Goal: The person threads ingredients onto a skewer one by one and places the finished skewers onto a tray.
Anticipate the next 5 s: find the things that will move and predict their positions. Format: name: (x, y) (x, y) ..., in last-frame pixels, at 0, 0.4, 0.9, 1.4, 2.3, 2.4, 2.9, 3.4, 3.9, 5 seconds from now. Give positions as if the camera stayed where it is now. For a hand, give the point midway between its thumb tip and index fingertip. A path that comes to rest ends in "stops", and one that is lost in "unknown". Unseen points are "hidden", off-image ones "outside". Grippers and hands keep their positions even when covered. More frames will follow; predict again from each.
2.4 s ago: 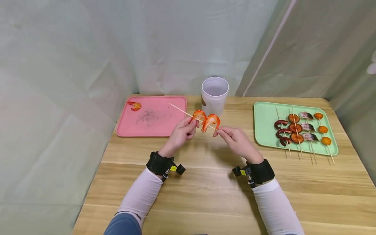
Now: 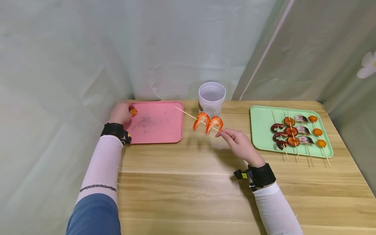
wooden skewer: (199, 120) (199, 120) (198, 120) (198, 120) (196, 122) (195, 122) (194, 125) (195, 125) (196, 127) (192, 126)
orange shrimp: (202, 118) (202, 118) (202, 119) (201, 119) (199, 120) (198, 120) (197, 123) (197, 124) (198, 127) (196, 123)
yellow-orange shrimp with red tail: (133, 112) (133, 113) (132, 111) (128, 103) (161, 101) (163, 103) (167, 106) (169, 109) (172, 112) (185, 116)
left hand: (125, 111) (123, 112) (122, 112) (119, 102) (155, 103) (157, 105) (161, 109) (163, 114) (165, 116) (174, 123)

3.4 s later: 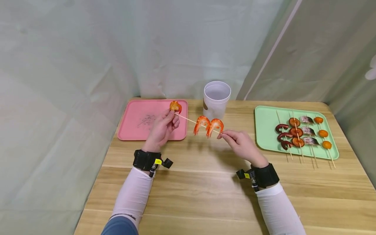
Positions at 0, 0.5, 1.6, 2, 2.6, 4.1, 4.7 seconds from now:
wooden skewer: (199, 123) (200, 124) (196, 123) (197, 123) (224, 122) (271, 133) (271, 130)
orange shrimp: (216, 125) (217, 128) (215, 124) (216, 124) (243, 125) (283, 138) (277, 138)
orange shrimp: (202, 122) (203, 124) (201, 121) (201, 122) (228, 121) (271, 131) (272, 130)
yellow-orange shrimp with red tail: (175, 106) (177, 109) (190, 113) (191, 113) (213, 120) (264, 124) (271, 121)
left hand: (169, 111) (170, 113) (180, 120) (180, 120) (185, 114) (193, 123) (192, 123)
right hand: (214, 137) (215, 137) (213, 136) (214, 136) (241, 137) (277, 147) (270, 145)

